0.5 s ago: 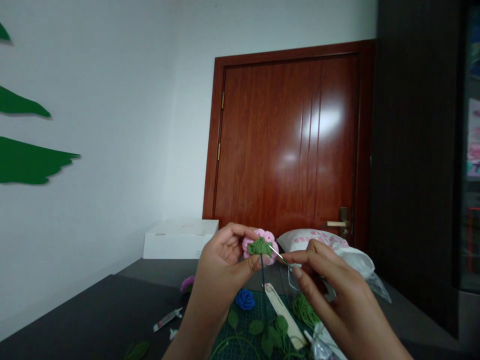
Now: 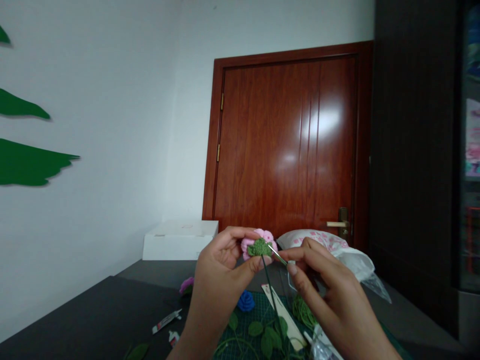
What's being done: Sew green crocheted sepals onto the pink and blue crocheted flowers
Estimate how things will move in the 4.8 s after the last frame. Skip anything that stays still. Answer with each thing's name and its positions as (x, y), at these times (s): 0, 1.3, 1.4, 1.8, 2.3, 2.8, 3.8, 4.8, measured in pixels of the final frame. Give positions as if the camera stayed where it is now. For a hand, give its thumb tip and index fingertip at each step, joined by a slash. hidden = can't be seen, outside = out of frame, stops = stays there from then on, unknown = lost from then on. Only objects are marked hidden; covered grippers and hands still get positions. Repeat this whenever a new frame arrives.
pink crocheted rose with green sepal and stem: (259, 247) (259, 246) (258, 246) (258, 246) (258, 248) (262, 251) (276, 293) (262, 262)
silver yarn needle: (275, 251) (274, 249) (274, 250) (274, 251) (275, 251) (285, 251) (307, 252) (317, 239)
left hand: (269, 257)/(258, 239) (266, 259)/(260, 244) (266, 258)/(260, 242) (266, 259)/(261, 241) (267, 260)/(262, 241) (274, 266)/(267, 246) (284, 318)/(289, 288) (271, 281)/(274, 260)
right hand: (293, 266)/(277, 260) (291, 258)/(278, 259) (289, 257)/(278, 259) (285, 258)/(276, 259) (288, 257)/(277, 258) (279, 256)/(277, 259) (307, 236)/(297, 280) (299, 251)/(302, 260)

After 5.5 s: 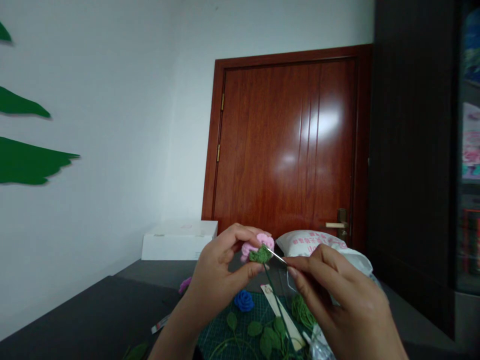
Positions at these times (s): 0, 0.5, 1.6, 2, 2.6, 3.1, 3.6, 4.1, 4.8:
pink crocheted rose with green sepal and stem: (259, 251) (258, 247) (261, 245) (264, 247) (262, 263) (270, 279) (277, 289) (270, 276) (281, 307)
silver yarn needle: (276, 256) (278, 255) (276, 256) (279, 257) (281, 258) (282, 267) (287, 273) hidden hidden
left hand: (262, 265)/(261, 248) (260, 262)/(261, 252) (261, 257)/(266, 252) (266, 257)/(273, 255) (272, 283)/(264, 257) (270, 286)/(267, 282) (276, 289)/(270, 276) (272, 278)/(270, 261) (292, 308)/(283, 295)
right hand: (296, 273)/(284, 264) (298, 274)/(285, 264) (298, 278)/(286, 272) (297, 275)/(286, 272) (304, 259)/(289, 262) (302, 255)/(289, 269) (289, 256)/(286, 274) (281, 261)/(278, 270) (276, 282)/(287, 295)

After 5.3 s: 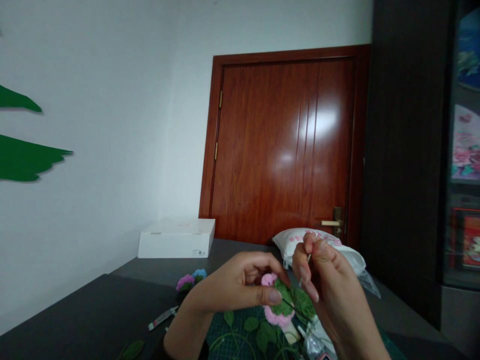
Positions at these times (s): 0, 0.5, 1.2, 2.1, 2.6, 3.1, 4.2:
pink crocheted rose with green sepal and stem: (278, 301) (264, 277) (261, 268) (259, 259) (253, 258) (235, 346) outside
silver yarn needle: (308, 259) (326, 250) (353, 237) (298, 247) (279, 250) hidden hidden
left hand: (288, 305)/(289, 291) (273, 286)/(274, 266) (267, 279)/(273, 260) (261, 258)/(250, 256) (250, 243)/(248, 245) (230, 331)/(221, 335) (231, 346)/(222, 350)
right hand: (314, 235)/(304, 255) (276, 273)/(270, 267) (329, 237)/(320, 248) (267, 252)/(269, 260) (262, 256)/(263, 264) outside outside

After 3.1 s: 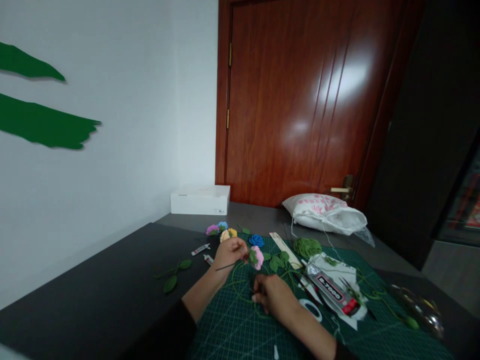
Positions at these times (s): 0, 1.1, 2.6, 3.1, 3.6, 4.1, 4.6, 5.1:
pink crocheted rose with green sepal and stem: (256, 258) (254, 271) (264, 274) (264, 273) (265, 273) (268, 271) (254, 252) (269, 270)
white-handled scissors: (307, 308) (298, 306) (266, 287) (267, 286) (266, 286) (268, 282) (294, 290) (295, 285)
left hand: (252, 250)/(245, 253) (253, 258)/(247, 261) (259, 263)/(253, 267) (257, 267)/(252, 271) (260, 268)/(252, 273) (263, 269)/(254, 273) (254, 258)/(248, 262) (270, 271)/(262, 273)
right hand: (258, 302)/(255, 298) (313, 315)/(294, 295) (268, 290)/(261, 288) (267, 293)/(263, 291) (268, 295)/(262, 289) (268, 290)/(264, 289) (302, 296)/(290, 285) (265, 279)/(265, 266)

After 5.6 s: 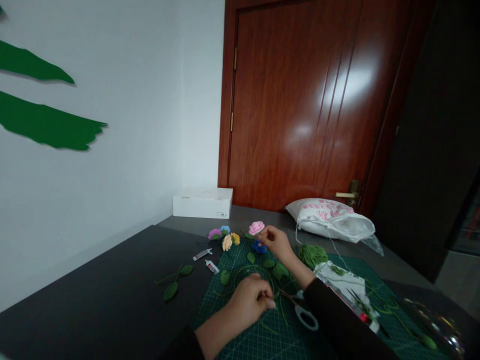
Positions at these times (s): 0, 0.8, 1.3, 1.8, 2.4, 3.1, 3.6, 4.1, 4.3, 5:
pink crocheted rose with green sepal and stem: (257, 229) (250, 238) (246, 243) stops
dark blue crocheted rose: (259, 247) (259, 247) (259, 247) (259, 247) (261, 247) (286, 243) (281, 267) (270, 276) stops
thin green floral wire: hidden hidden hidden hidden hidden (251, 277) (246, 263) (258, 258) (262, 257) (263, 261)
left hand: (275, 307)/(269, 306) (263, 309)/(273, 312) (228, 263)/(237, 262) (253, 261)/(250, 252) (250, 278)/(253, 279) (252, 278)/(250, 271) (251, 263)/(249, 263) (258, 261)/(256, 257) (260, 261)/(258, 259) (263, 262)/(262, 262)

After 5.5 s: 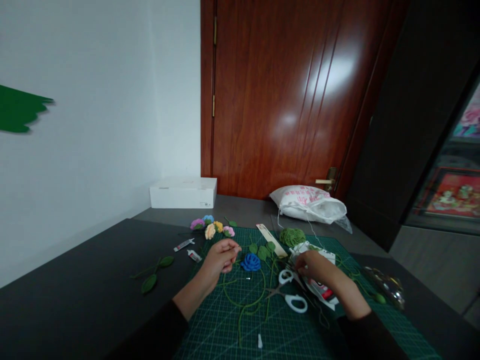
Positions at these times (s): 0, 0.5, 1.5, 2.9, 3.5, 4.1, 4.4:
black-handled pliers: (299, 280) (296, 270) (289, 246) (269, 252) (269, 253) (268, 250) (258, 264)
thin green floral wire: (241, 250) (242, 252) (248, 250) (251, 246) (250, 246) (241, 263) (237, 253)
left hand: (242, 250)/(239, 251) (244, 251)/(240, 253) (250, 251)/(250, 254) (249, 249)/(250, 247) (250, 250)/(251, 248) (247, 249)/(245, 247) (231, 239)/(227, 234)
right hand: (296, 268)/(296, 268) (292, 268)/(293, 258) (286, 234)/(283, 241) (264, 251)/(260, 257) (264, 251)/(261, 256) (259, 249)/(258, 259) (245, 267)/(247, 271)

